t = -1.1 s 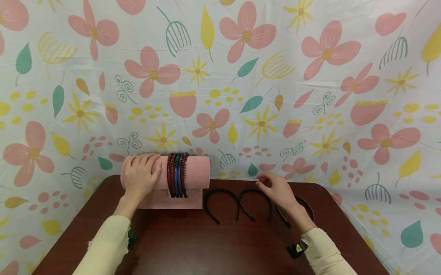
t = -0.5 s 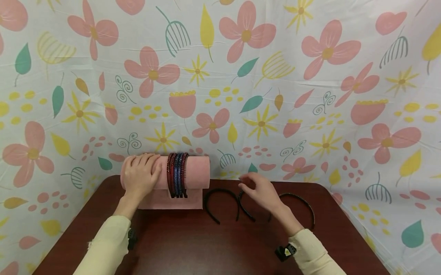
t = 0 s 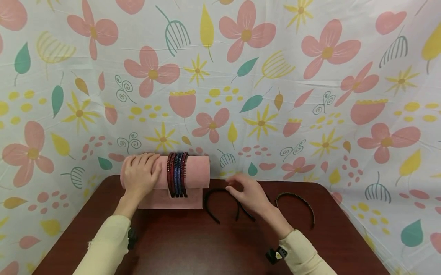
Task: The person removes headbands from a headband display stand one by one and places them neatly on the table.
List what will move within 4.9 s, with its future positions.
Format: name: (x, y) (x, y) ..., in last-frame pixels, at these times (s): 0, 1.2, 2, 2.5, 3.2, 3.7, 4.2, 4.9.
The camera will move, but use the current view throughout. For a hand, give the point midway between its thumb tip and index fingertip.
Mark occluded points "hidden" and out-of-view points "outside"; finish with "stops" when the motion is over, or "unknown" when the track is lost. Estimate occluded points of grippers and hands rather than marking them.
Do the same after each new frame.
red beaded headband: (184, 173) (184, 173) (184, 173) (183, 172) (190, 172) (199, 171) (211, 170) (232, 174)
right hand: (234, 186) (199, 193) (193, 194) (191, 193) (201, 189) (208, 187) (216, 187) (232, 191)

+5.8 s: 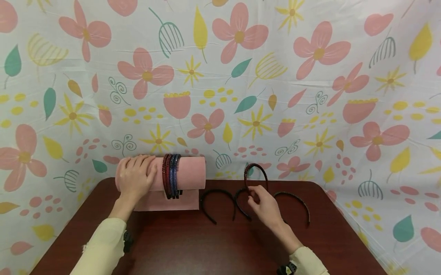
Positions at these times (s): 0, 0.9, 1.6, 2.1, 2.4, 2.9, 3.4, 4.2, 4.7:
red beaded headband: (256, 178) (289, 184) (304, 193) (316, 199) (321, 204) stops
right hand: (256, 194) (289, 196) (304, 204) (314, 209) (317, 211) (320, 212) (318, 210) (299, 201) (282, 200)

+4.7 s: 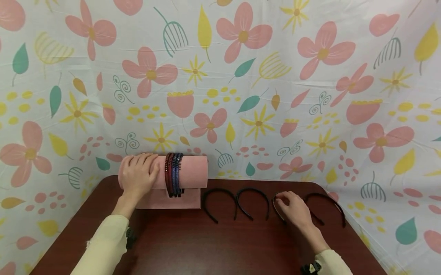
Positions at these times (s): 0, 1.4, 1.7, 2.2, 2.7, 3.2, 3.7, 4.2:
right hand: (284, 200) (245, 195) (238, 196) (224, 196) (210, 196) (196, 197) (188, 195) (184, 191)

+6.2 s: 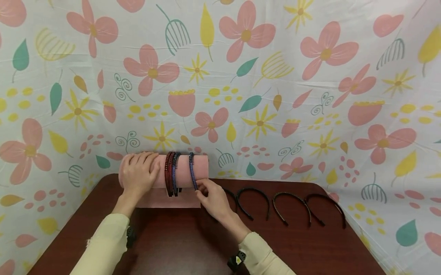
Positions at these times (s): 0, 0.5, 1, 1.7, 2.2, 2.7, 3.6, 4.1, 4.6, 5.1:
blue beaded headband: (192, 171) (203, 170) (211, 171) (219, 180) (226, 196) (229, 212) (229, 240) (223, 234) stops
right hand: (203, 187) (207, 187) (214, 191) (223, 201) (232, 219) (236, 237) (231, 266) (224, 257) (218, 238) (206, 221)

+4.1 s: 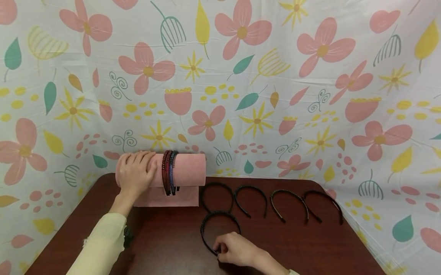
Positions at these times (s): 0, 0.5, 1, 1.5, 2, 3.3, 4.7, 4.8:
blue beaded headband: (171, 172) (171, 172) (171, 172) (171, 172) (171, 172) (172, 171) (188, 169) (190, 169)
right hand: (222, 255) (216, 236) (204, 219) (193, 205) (186, 195) (180, 184) (198, 186) (200, 186)

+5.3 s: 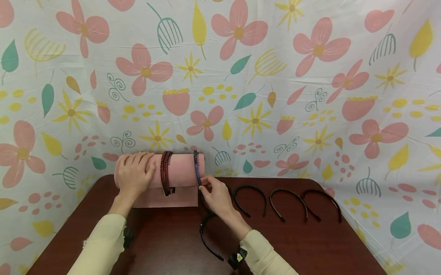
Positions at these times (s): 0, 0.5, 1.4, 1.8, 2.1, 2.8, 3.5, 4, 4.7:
blue beaded headband: (197, 168) (216, 170) (236, 186) (244, 195) (249, 203) (262, 226) (262, 233) (259, 229) (258, 230)
right hand: (207, 184) (216, 188) (233, 204) (242, 213) (248, 221) (260, 245) (256, 250) (254, 243) (241, 222)

